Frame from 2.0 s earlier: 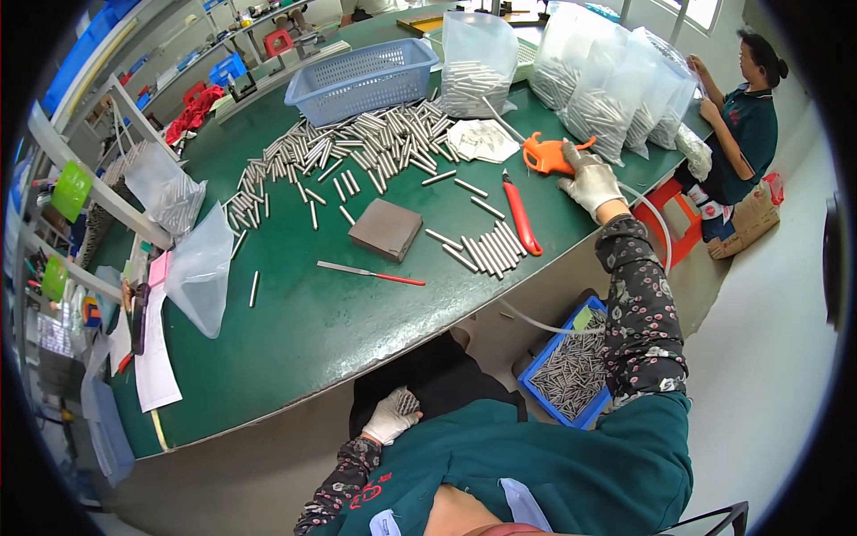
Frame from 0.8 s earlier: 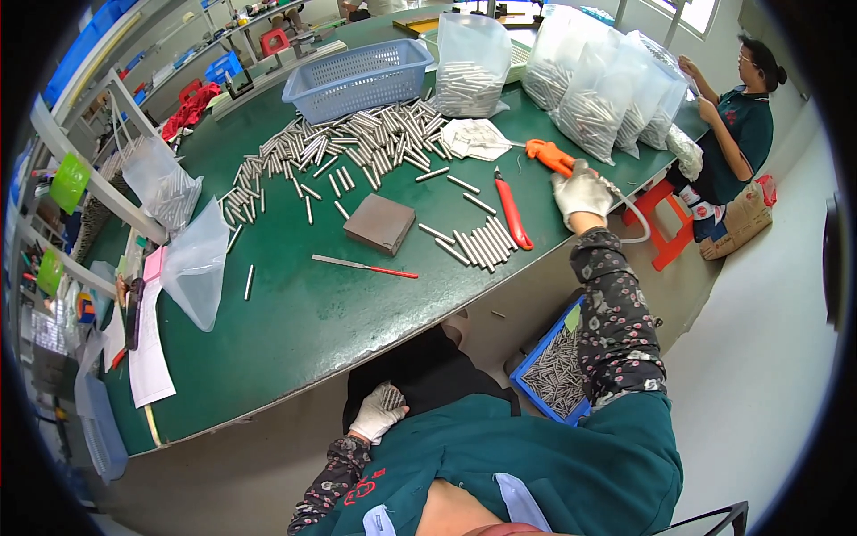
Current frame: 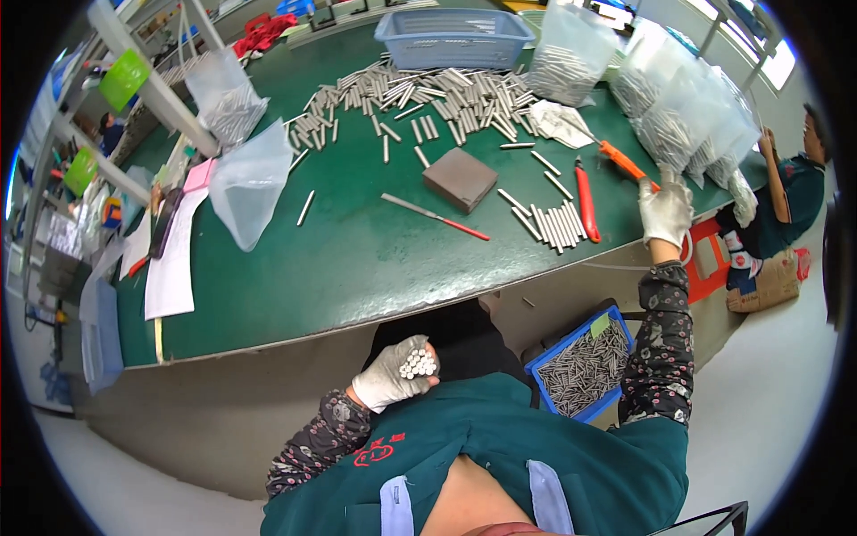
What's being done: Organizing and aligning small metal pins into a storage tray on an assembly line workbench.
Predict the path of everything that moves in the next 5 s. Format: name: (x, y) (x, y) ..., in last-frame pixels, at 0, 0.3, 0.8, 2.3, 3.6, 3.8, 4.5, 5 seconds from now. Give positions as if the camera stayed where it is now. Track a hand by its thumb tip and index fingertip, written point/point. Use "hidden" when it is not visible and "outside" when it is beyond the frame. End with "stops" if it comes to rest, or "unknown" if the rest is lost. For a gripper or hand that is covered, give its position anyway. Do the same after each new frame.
bundle of metal pins: (419, 363) (362, 255) (368, 247) (368, 241) stops
left hand: (431, 385)/(431, 355) (395, 275)/(375, 242) (399, 265)/(376, 219) (394, 259)/(360, 195) (396, 253)/(359, 194) (396, 252)/(360, 193) (396, 250)/(361, 192) (394, 259)/(360, 197)
right hand: (647, 181)/(663, 168) (541, 199)/(540, 171) (383, 263)/(377, 237) (384, 251)/(380, 228) (380, 232)/(383, 222) (377, 230)/(383, 222) (395, 237)/(383, 220) (409, 217)/(400, 214)

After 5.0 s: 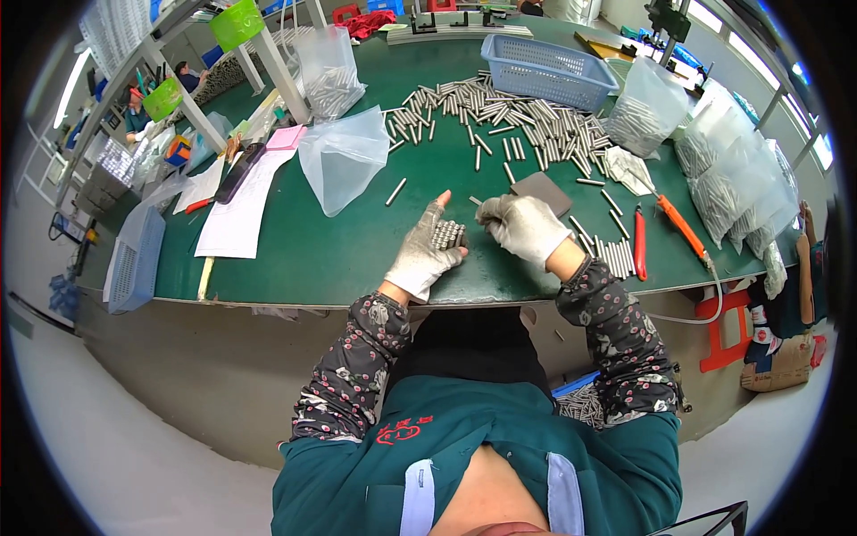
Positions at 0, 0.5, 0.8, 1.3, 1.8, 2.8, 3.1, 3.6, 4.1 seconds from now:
red-handled metal file: (509, 222) (509, 222) (509, 222) (509, 222) (509, 222) (512, 223) (513, 231) (498, 235) (472, 243)
left hand: (465, 257)/(446, 195) (461, 262)/(449, 195) (464, 265)/(453, 194) (463, 267)/(452, 193) (465, 265)/(450, 195) (465, 259)/(460, 218) stops
right hand: (489, 222)/(480, 218) (466, 239)/(465, 229) (467, 243)/(463, 233) (466, 241)/(462, 233) (472, 236)/(466, 223) (522, 225)/(521, 218) (521, 234)/(524, 232) (490, 244)/(483, 234) (466, 245)/(466, 250)

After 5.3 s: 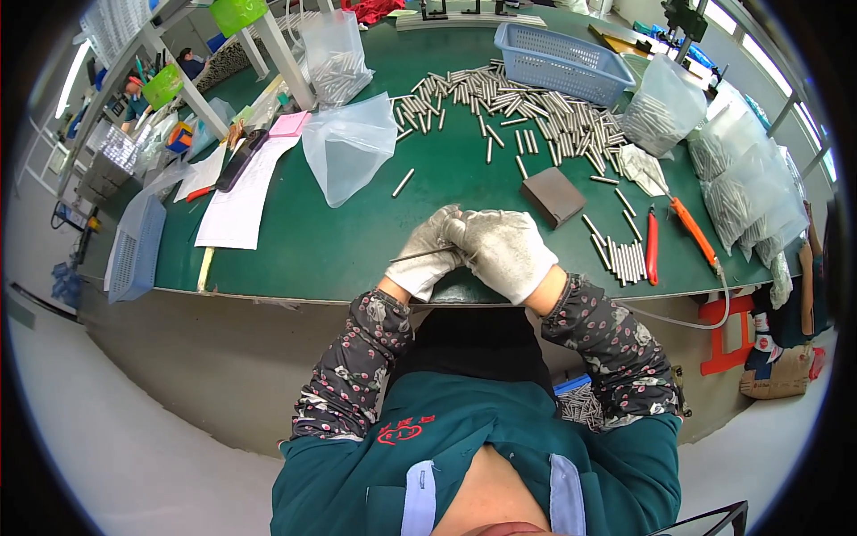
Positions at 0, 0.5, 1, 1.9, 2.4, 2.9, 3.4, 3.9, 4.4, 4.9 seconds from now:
red-handled metal file: (453, 248) (453, 248) (483, 220) (498, 224) (483, 233) (488, 225) (497, 233) stops
right hand: (462, 245)/(455, 234) (460, 249)/(456, 232) (474, 221)/(481, 211) (491, 231)/(510, 224) (467, 246)/(460, 221) (463, 236)/(457, 218) (462, 240)/(457, 229) (461, 230)/(460, 226) (466, 234)/(467, 236) (467, 236)/(463, 230)

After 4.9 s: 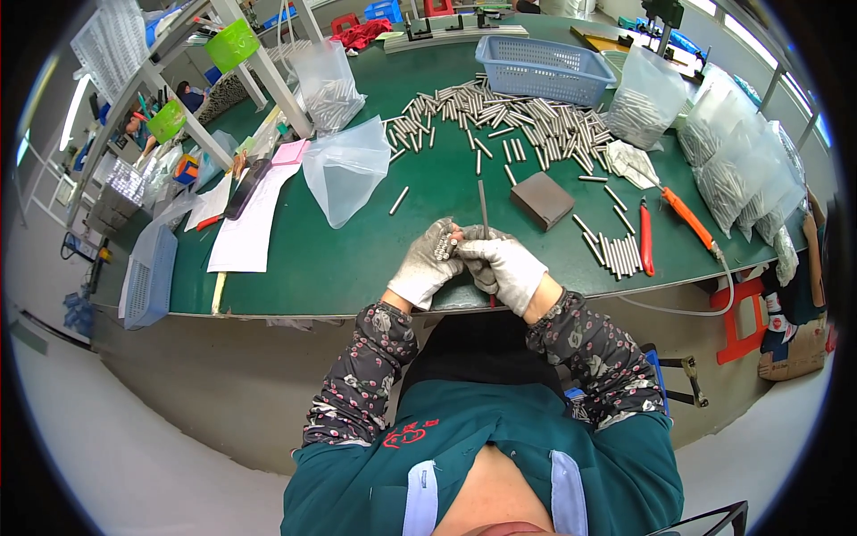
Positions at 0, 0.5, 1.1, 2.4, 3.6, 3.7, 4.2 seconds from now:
red-handled metal file: (487, 239) (484, 234) (485, 236) (474, 238) (493, 238) (509, 218) (487, 223)
left hand: (464, 266)/(455, 223) (469, 266)/(453, 223) (465, 265)/(455, 222) (460, 276)/(455, 212) (463, 267)/(457, 215) (462, 269)/(456, 212) (462, 271)/(426, 194)
right hand: (461, 246)/(457, 240) (455, 239)/(455, 235) (462, 249)/(456, 242) (452, 247)/(451, 244) (483, 236)/(487, 233) (495, 222)/(501, 222) (483, 219)/(488, 219)

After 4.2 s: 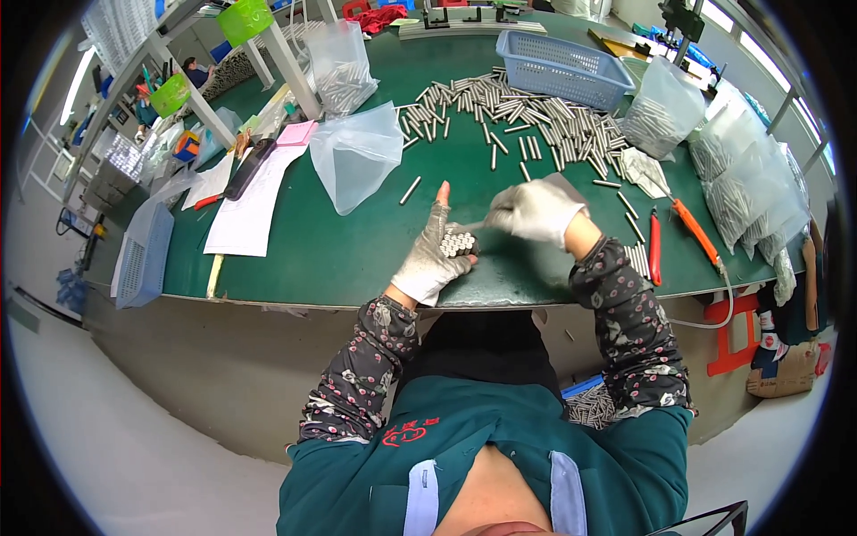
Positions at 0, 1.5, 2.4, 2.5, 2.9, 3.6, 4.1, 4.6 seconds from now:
red-handled metal file: (501, 220) (528, 237) (528, 237) (528, 237) (528, 237) (514, 226) (490, 223) (487, 208)
left hand: (471, 267)/(438, 186) (464, 275)/(448, 189) (468, 268)/(451, 197) (470, 266)/(452, 198) (470, 264)/(452, 196) (464, 268)/(455, 221) (468, 267)/(456, 224) (468, 271)/(463, 227)
right hand: (496, 215)/(500, 215) (457, 259)/(454, 231) (451, 254)/(451, 221) (451, 255)/(451, 220) (453, 261)/(452, 222) (511, 225)/(514, 218) (483, 226)/(480, 219) (470, 226)/(475, 216)

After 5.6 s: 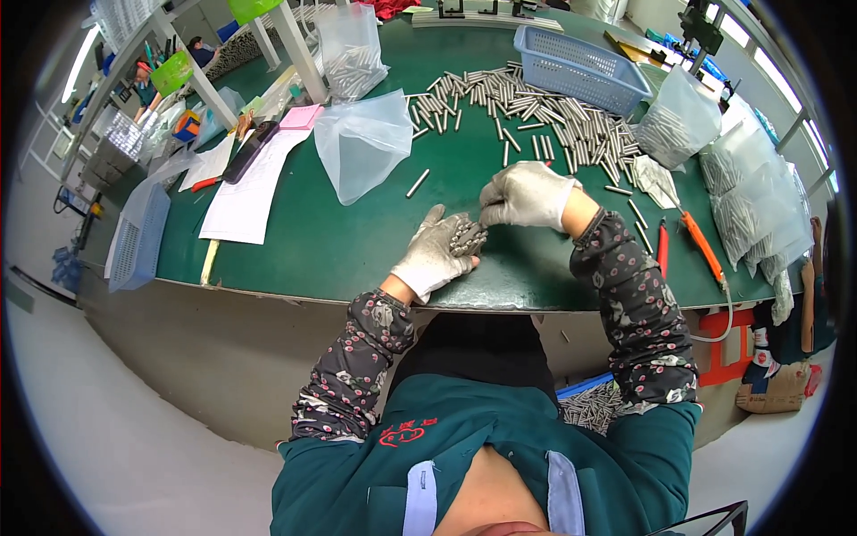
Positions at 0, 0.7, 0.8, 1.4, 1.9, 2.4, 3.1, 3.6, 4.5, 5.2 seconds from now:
red-handled metal file: (505, 204) (527, 196) (520, 212) (519, 228) (518, 241) (514, 241) (519, 234) (533, 238) (531, 244) (531, 244)
brown-grey sanding block: (570, 202) (570, 202) (570, 202) (570, 202) (570, 202) (570, 202) (570, 202) (570, 202) (524, 187) (524, 192)
right hand: (489, 216)/(494, 205) (506, 207)/(511, 202) (502, 215)/(509, 210) unknown

